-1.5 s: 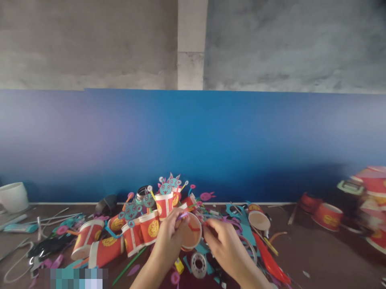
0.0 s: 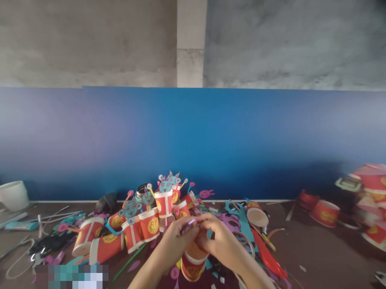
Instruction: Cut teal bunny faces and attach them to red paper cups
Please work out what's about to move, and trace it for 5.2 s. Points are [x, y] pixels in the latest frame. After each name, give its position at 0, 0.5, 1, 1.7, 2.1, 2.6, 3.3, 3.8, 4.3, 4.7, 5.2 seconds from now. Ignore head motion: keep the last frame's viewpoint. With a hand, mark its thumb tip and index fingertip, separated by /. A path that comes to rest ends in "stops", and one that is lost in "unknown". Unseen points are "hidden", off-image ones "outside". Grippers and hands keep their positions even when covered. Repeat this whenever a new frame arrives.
red paper cup with colored stems: [194, 258] [198, 243] [198, 237] [195, 229] [194, 229] [201, 248] [197, 233] [192, 222] [192, 232] [191, 236] [190, 248]
left hand: [201, 224]/[205, 217] [208, 252]/[203, 214] [204, 235]/[193, 204] [199, 225]/[188, 200] [196, 224]/[187, 199] [206, 251]/[195, 207] [200, 231]/[190, 202] [194, 223]/[180, 192] [190, 226]/[191, 206] [191, 215]/[190, 214] [198, 227]/[197, 226]
right hand: [198, 234]/[192, 236] [200, 226]/[198, 226] [211, 209]/[204, 209] [208, 217]/[207, 222] [209, 216]/[210, 223] [208, 216]/[204, 213] [210, 213]/[206, 206] [212, 212]/[214, 219] [209, 218]/[213, 226] [209, 219]/[213, 226] [200, 221]/[204, 230]

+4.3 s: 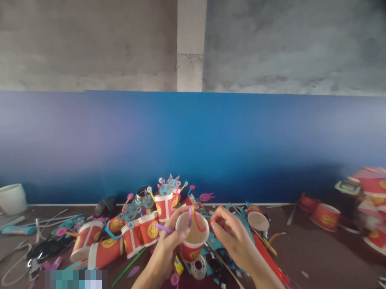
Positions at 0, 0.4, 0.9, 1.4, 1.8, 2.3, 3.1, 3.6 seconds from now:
red paper cup with colored stems: [192, 236] [192, 240] [191, 252] [193, 252] [203, 229] [198, 236] [204, 242] [194, 229]
left hand: [190, 229]/[191, 210] [191, 219]/[191, 218] [198, 231]/[197, 230] [196, 223]/[198, 219] [193, 224]/[191, 220] [188, 215]/[189, 218] [213, 264]/[201, 212] [203, 237]/[192, 213]
right hand: [209, 221]/[214, 230] [210, 222]/[214, 230] [201, 225]/[204, 234] [196, 232]/[194, 237] [210, 216]/[209, 221] [208, 223]/[206, 229] [209, 222]/[209, 226] [215, 212]/[210, 210]

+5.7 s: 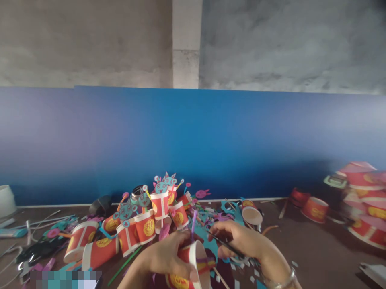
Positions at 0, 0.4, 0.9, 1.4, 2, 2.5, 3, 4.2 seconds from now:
red paper cup with colored stems: [190, 267] [189, 270] [189, 273] [188, 225] [186, 221] [190, 234] [190, 239] [184, 224]
black scissors: [227, 246] [225, 246] [226, 247] [210, 254] hidden hidden hidden [210, 258]
left hand: [197, 287]/[205, 245] outside/[208, 256] outside/[199, 265] [191, 231]/[185, 201] [193, 224]/[181, 202] [186, 215]/[185, 211] [186, 220]/[187, 220] [188, 231]/[188, 207]
right hand: [218, 258]/[209, 243] [218, 263]/[210, 247] [223, 265]/[219, 257] [214, 265]/[210, 247] [192, 252]/[188, 215] [194, 256]/[180, 230] [196, 266]/[182, 243] [197, 217]/[194, 221]

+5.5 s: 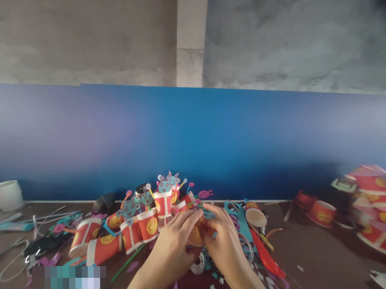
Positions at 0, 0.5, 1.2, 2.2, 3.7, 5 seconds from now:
red paper cup with colored stems: [194, 236] [193, 235] [191, 228] [190, 232] [180, 268] [145, 288]
left hand: [191, 244]/[204, 212] [195, 244]/[201, 212] [189, 232]/[199, 211] [193, 240]/[183, 195] [179, 210]/[181, 205] [189, 225]/[196, 223]
right hand: [204, 226]/[197, 232] [202, 224]/[198, 232] [209, 215]/[208, 221] [196, 246]/[194, 217] [194, 287]/[187, 259] [207, 239]/[202, 241]

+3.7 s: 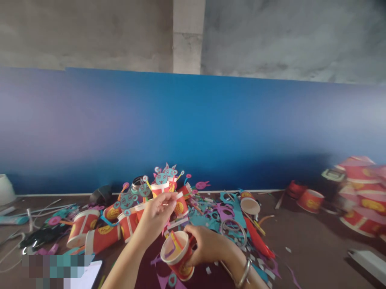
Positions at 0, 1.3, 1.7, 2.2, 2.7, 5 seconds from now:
red paper cup with colored stems: [178, 254] [140, 279] stops
teal sheet: [200, 220] [200, 220] [200, 220] [200, 220] [205, 227] [196, 275]
left hand: [177, 201]/[179, 196] [187, 215]/[193, 212] [210, 285]/[218, 268] [224, 286]/[219, 261] outside/[215, 262] [207, 288]/outside
right hand: [191, 270]/[184, 245] [204, 227]/[199, 229] [214, 232]/[207, 229] [217, 223]/[210, 223] [216, 230]/[214, 223] [190, 228]/[182, 227]

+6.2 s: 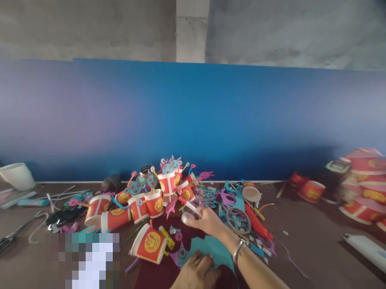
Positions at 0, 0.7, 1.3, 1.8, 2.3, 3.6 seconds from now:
clear tape roll: hidden [194, 235] [198, 246] [200, 253] [198, 247] hidden
white marker with red cap: hidden [210, 203] [208, 204] [200, 208] hidden [208, 232]
left hand: [214, 272]/[218, 269] [194, 244]/[193, 217] [195, 254]/[198, 230] [194, 268]/[200, 233] [193, 262]/[196, 230] unknown

